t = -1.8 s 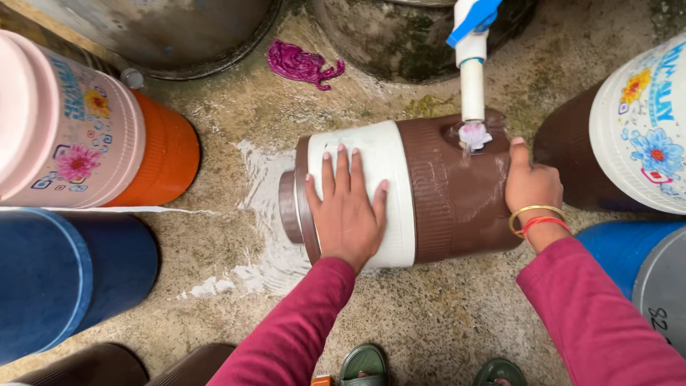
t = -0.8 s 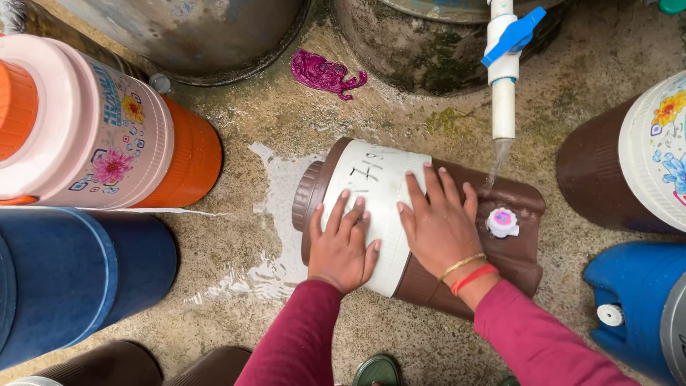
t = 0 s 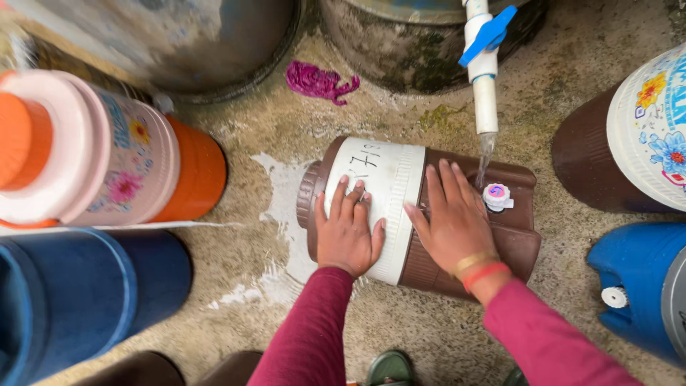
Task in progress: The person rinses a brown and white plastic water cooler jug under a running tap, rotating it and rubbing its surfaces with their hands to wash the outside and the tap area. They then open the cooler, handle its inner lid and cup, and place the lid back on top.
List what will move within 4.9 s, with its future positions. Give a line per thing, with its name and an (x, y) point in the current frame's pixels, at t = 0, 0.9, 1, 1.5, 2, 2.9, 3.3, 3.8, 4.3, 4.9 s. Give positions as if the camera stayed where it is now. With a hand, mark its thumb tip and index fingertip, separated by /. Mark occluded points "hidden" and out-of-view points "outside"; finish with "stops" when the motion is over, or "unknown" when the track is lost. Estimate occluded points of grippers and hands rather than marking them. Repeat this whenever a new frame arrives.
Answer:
brown and white water cooler jug: (418, 217) (423, 218) (430, 216) (426, 214) (429, 214) (428, 219) (424, 204) (430, 222) (432, 210) (425, 209)
left hand: (383, 219)/(366, 196) (443, 231)/(410, 186) (439, 226)/(406, 181) (443, 229)/(413, 184) (443, 224)/(410, 181) (453, 241)/(418, 194) (432, 205)/(400, 163) (444, 205)/(408, 166) (446, 174)/(411, 150) (467, 209)/(441, 158)
right hand: (408, 206)/(433, 167) (504, 153)/(502, 162) (489, 164)/(503, 148) (507, 151)/(509, 169) (498, 189)/(535, 159) (518, 175)/(533, 166) (546, 179)/(525, 195) (539, 158)/(540, 196) (506, 162)/(518, 137) (473, 157)/(466, 138)

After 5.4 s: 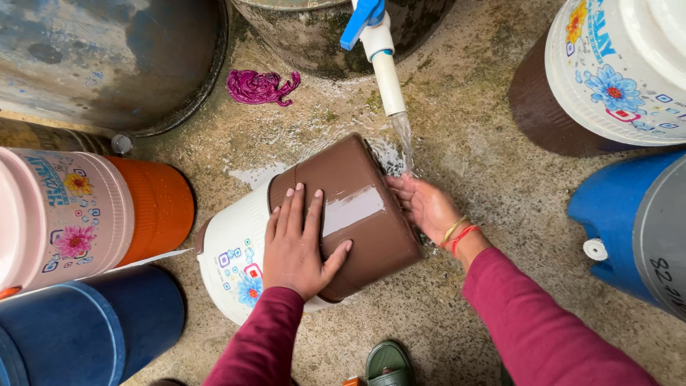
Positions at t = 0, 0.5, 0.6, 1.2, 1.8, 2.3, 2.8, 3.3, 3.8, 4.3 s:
brown and white water cooler jug: (311, 231) (314, 231) (309, 229) (310, 221) (423, 208) (419, 183) (419, 182) (415, 177) (424, 161) (423, 159)
left hand: (349, 242)/(316, 192) (355, 253)/(319, 203) (350, 241)/(312, 191) (349, 210)/(307, 169) (392, 199)/(353, 158) (359, 159)/(340, 129) (364, 162)/(345, 133) (364, 136)/(353, 111) (421, 150)/(393, 104) (390, 141)/(406, 119)
right hand: (406, 173)/(382, 182) (382, 152)/(355, 175) (398, 171)/(382, 169) (416, 195)/(410, 203) (518, 118)/(558, 134) (394, 130)/(415, 102) (401, 121)/(420, 99) (462, 156)/(480, 113) (432, 153)/(456, 108) (429, 142)/(453, 99)

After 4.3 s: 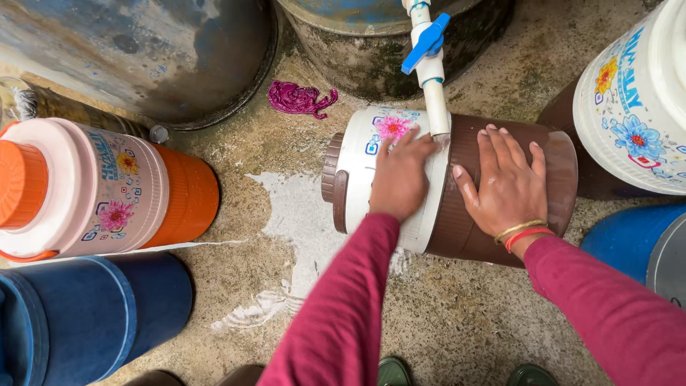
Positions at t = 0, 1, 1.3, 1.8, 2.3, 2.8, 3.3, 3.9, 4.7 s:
brown and white water cooler jug: (450, 184) (452, 170) (447, 171) (458, 227) (459, 204) (461, 200) (460, 206) (460, 195) (458, 200)
left hand: (421, 164)/(437, 147) (379, 167)/(327, 160) (375, 163)/(328, 170) (381, 209)/(339, 205) (434, 173)/(405, 144) (473, 183)/(447, 149) (457, 151)/(450, 146) (434, 134)/(415, 116) (471, 148)/(448, 150)
right hand: (459, 170)/(484, 134) (474, 151)/(497, 118) (543, 149)/(578, 154) (523, 161)/(564, 147) (502, 145)/(514, 157) (483, 176)/(503, 143) (489, 190)/(505, 157) (496, 152)/(503, 131) (492, 169)/(504, 143)

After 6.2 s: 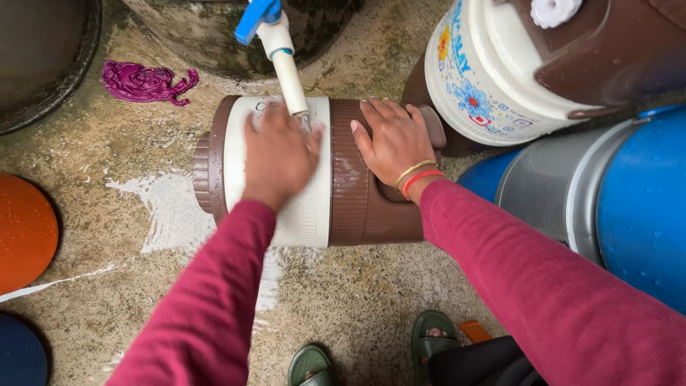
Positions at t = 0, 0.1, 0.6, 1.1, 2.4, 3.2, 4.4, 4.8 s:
brown and white water cooler jug: (322, 172) (325, 168) (336, 174) (338, 179) (316, 181) (273, 198) (280, 198) (274, 198)
left hand: (326, 131)/(294, 111) (364, 179)/(335, 126) (202, 148)/(203, 125) (318, 129)/(292, 106) (333, 185)/(301, 141) (272, 180)/(247, 147) (278, 193)/(253, 158) (277, 184)/(252, 151)
right hand: (357, 124)/(366, 105) (357, 124)/(364, 105) (361, 142)/(368, 114) (363, 146)/(370, 117) (391, 115)/(410, 115) (263, 144)/(278, 140) (349, 157)/(368, 138) (389, 192)/(389, 177)

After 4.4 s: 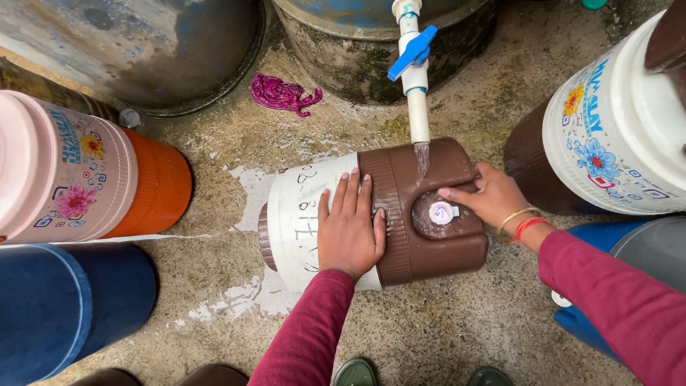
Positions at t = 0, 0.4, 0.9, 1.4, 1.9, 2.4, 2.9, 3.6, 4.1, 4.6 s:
brown and white water cooler jug: (375, 217) (371, 215) (370, 214) (370, 215) (371, 212) (371, 199) (368, 230) (355, 210) (372, 225) (371, 225)
left hand: (379, 212)/(365, 177) (381, 204)/(366, 170) (381, 201)/(366, 168) (380, 202)/(365, 170) (378, 195)/(364, 163) (372, 159)/(359, 138) (380, 215)/(355, 183) (356, 172)/(331, 156) (380, 210)/(352, 177) (383, 210)/(356, 175)
right hand: (447, 194)/(468, 179) (482, 236)/(484, 221) (450, 254)/(453, 221) (417, 262)/(432, 232) (456, 246)/(474, 216) (463, 209)/(467, 195) (416, 147)/(441, 158) (398, 178)/(403, 142) (411, 144)/(431, 157) (412, 190)/(424, 157)

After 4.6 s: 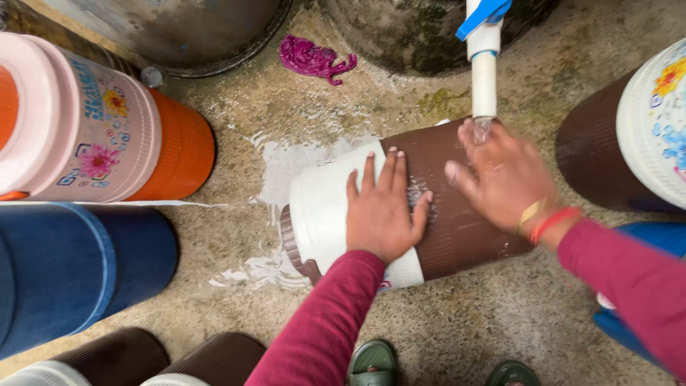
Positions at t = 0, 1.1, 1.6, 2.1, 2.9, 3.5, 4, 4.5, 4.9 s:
brown and white water cooler jug: (407, 206) (405, 193) (405, 190) (408, 191) (411, 192) (413, 176) (414, 181) (414, 188) (409, 171)
left hand: (424, 190)/(396, 150) (412, 154)/(405, 130) (412, 151)/(402, 127) (411, 148)/(403, 125) (434, 181)/(426, 141) (422, 149)/(410, 117) (425, 168)/(413, 136) (426, 181)/(412, 148) (410, 144)/(401, 118)
right hand: (457, 171)/(472, 135) (460, 249)/(450, 199) (433, 188)/(439, 144) (513, 201)/(509, 189) (476, 129)/(493, 124) (496, 117)/(511, 88) (538, 160)/(522, 147) (532, 172)/(513, 152) (522, 190)/(532, 154)

